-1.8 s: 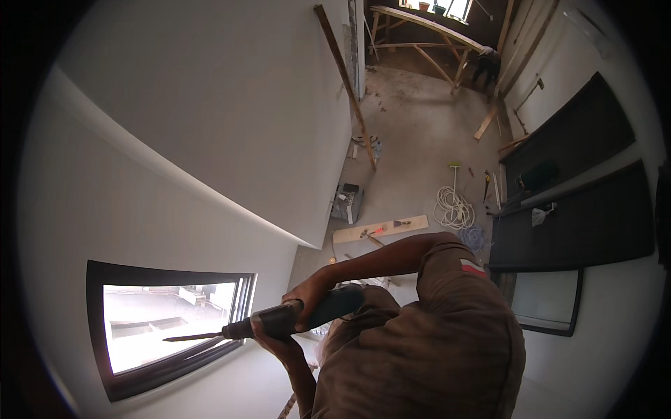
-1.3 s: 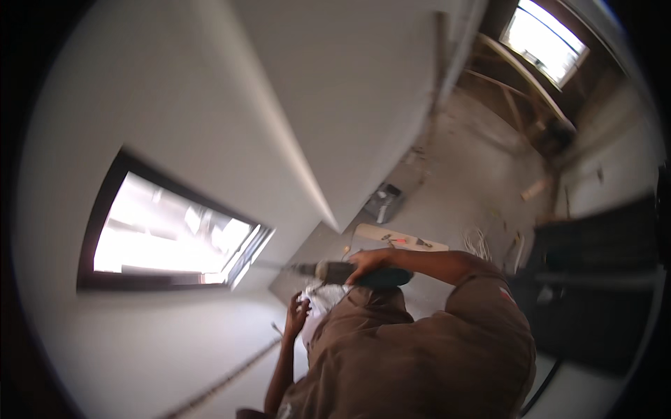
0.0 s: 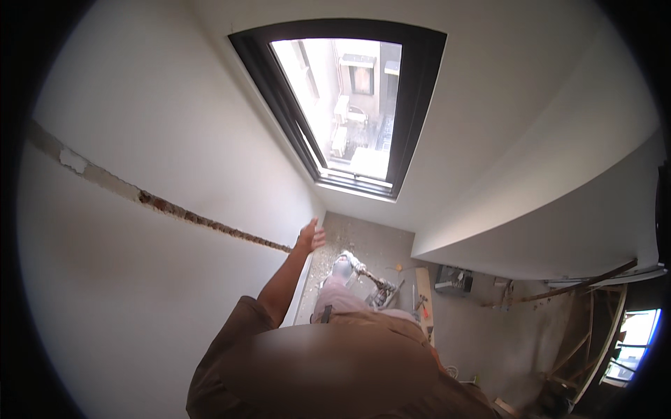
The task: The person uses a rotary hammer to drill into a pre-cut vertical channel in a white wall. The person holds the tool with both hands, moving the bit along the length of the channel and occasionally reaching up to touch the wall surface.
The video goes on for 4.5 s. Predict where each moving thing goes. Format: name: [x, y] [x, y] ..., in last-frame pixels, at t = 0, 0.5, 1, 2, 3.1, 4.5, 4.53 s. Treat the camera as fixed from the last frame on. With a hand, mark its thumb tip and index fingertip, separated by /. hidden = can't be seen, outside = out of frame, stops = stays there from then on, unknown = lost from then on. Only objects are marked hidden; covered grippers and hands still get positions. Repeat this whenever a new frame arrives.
teal corded rotary hammer: hidden hidden hidden hidden [421, 290] [269, 258] [265, 257]
black-framed glass window sash: [346, 113] [346, 113] [354, 94] [362, 82] [332, 82] stops
left hand: [317, 216]/[317, 222] [326, 101]/[328, 114] [333, 93]/[345, 96] [342, 75]/[350, 80] [323, 305]/[322, 296] [185, 250]/[207, 227] [183, 250]/[206, 226]
right hand: [415, 342]/[417, 345] [403, 342]/[409, 346] [390, 345]/[396, 352] [367, 340]/[372, 349] [418, 303]/[429, 292] [354, 314]/[338, 285] [348, 313]/[334, 290]

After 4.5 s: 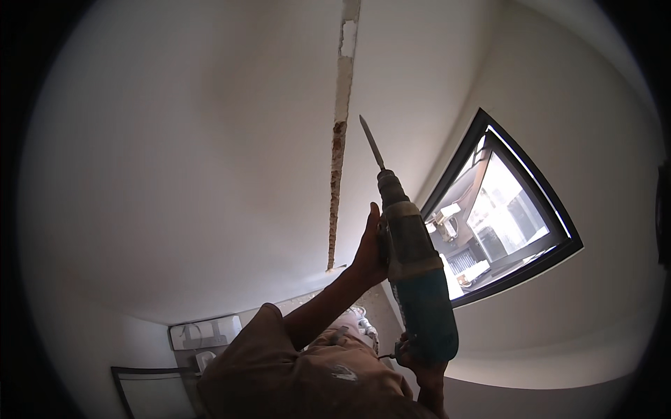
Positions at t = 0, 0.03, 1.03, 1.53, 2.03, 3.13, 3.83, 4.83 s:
teal corded rotary hammer: [416, 272] [417, 270] [399, 249] [419, 229] [449, 149] [412, 242] [397, 242] [419, 222]
left hand: [380, 206]/[410, 214] [381, 204]/[408, 212] [367, 189]/[389, 194] [371, 169]/[401, 175] [371, 117]/[414, 119] [375, 184]/[397, 189] [360, 182]/[384, 189] [377, 165]/[404, 173]
right hand: [403, 355]/[416, 328] [404, 351]/[414, 329] [396, 334]/[422, 301] [424, 316]/[431, 306] [505, 242]/[533, 199] [419, 327]/[437, 297] [400, 324]/[429, 284] [428, 308]/[460, 262]

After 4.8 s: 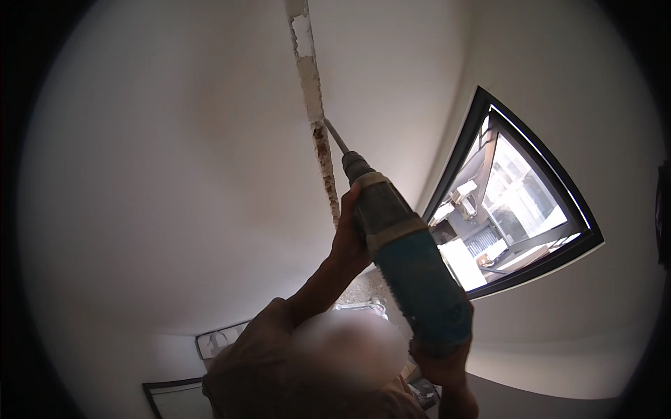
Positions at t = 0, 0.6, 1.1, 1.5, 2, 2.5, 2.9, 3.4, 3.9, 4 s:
teal corded rotary hammer: [405, 247] [470, 136] [440, 226] [423, 252] [419, 222] [420, 142] [447, 219] [433, 228] [451, 137] [443, 99]
left hand: [351, 185]/[386, 187] [364, 102]/[409, 102] [370, 164]/[405, 162] [360, 186]/[397, 188] [339, 165]/[389, 163] [323, 119]/[380, 103] [366, 162]/[411, 158] [359, 164]/[403, 165] [342, 104]/[399, 103] [335, 87]/[393, 82]
right hand: [418, 341]/[455, 290] [540, 223]/[543, 149] [476, 320]/[501, 253] [442, 336]/[459, 298] [454, 338]/[495, 263] [516, 254]/[560, 156] [488, 330]/[508, 268] [463, 332]/[489, 278] [541, 255]/[581, 173] [559, 203]/[572, 115]

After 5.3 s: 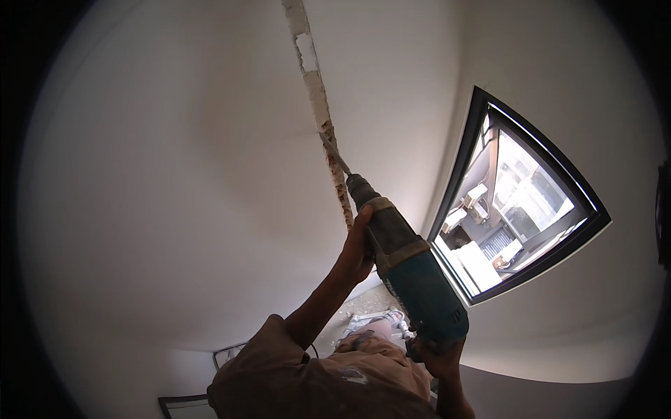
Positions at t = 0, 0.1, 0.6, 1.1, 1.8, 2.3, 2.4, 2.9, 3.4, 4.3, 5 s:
teal corded rotary hammer: [407, 265] [407, 265] [399, 256] [403, 270] [390, 241] [420, 156] [415, 139] [452, 202] [430, 203] [444, 108] [409, 344]
left hand: [365, 206]/[387, 208] [367, 206]/[388, 209] [356, 198]/[382, 199] [362, 208]/[390, 213] [339, 184]/[380, 184] [323, 134]/[377, 118] [323, 124]/[372, 106] [366, 154]/[414, 149] [352, 153]/[402, 151] [347, 100]/[402, 81] [398, 326]/[405, 313]
right hand: [418, 344]/[439, 307] [419, 343]/[439, 306] [411, 326]/[438, 281] [415, 346]/[450, 301] [419, 338]/[457, 274] [503, 247]/[543, 176] [515, 219]/[553, 149] [513, 310]/[526, 254] [482, 313]/[510, 232] [548, 191]/[541, 129] [415, 392]/[437, 357]

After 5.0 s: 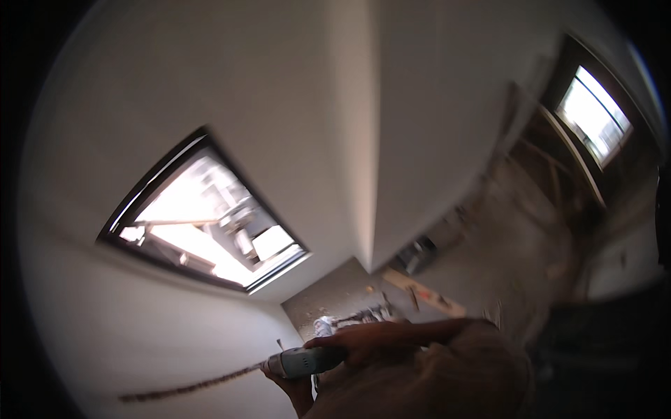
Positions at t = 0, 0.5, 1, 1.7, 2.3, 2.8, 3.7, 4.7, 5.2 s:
teal corded rotary hammer: [302, 362] [320, 339] [327, 347] [329, 369] [245, 408] outside outside [141, 377] [142, 372]
left hand: [289, 366]/[281, 354] [275, 332]/[296, 324] [278, 347]/[300, 336] [296, 390]/[308, 363] [202, 417]/[206, 392] outside/[187, 402] outside/[180, 406] [119, 401]/[115, 367] [119, 398]/[117, 365]
right hand: [349, 364]/[308, 347] [369, 361]/[343, 325] [375, 357]/[343, 328] [367, 362]/[329, 352] [315, 412]/[263, 383] outside/[252, 397] outside/[232, 408] [191, 390]/[131, 324] [202, 388]/[151, 328]

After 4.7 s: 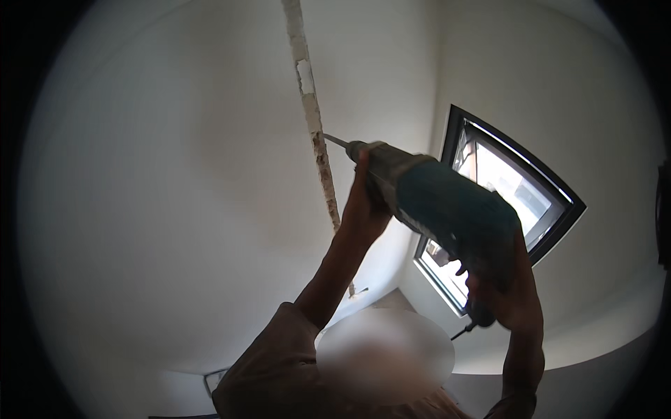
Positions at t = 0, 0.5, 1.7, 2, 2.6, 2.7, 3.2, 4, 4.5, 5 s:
teal corded rotary hammer: [425, 199] [415, 195] [406, 115] [440, 160] [434, 151] [430, 141] [432, 169] [447, 327] [444, 336] [440, 283]
left hand: [356, 152]/[391, 152] [354, 150]/[384, 152] [347, 112]/[380, 99] [366, 135]/[402, 134] [352, 128]/[389, 128] [346, 125]/[385, 124] [354, 144]/[384, 143] [414, 290]/[421, 301] [413, 294]/[417, 303] [397, 241]/[412, 246]
right hand: [467, 276]/[494, 203] [443, 275]/[477, 215] [474, 146]/[482, 91] [504, 228]/[525, 176] [503, 237]/[537, 181] [504, 220]/[542, 170] [485, 256]/[502, 212] [486, 353]/[459, 348] [485, 365]/[459, 354] [463, 344]/[479, 310]

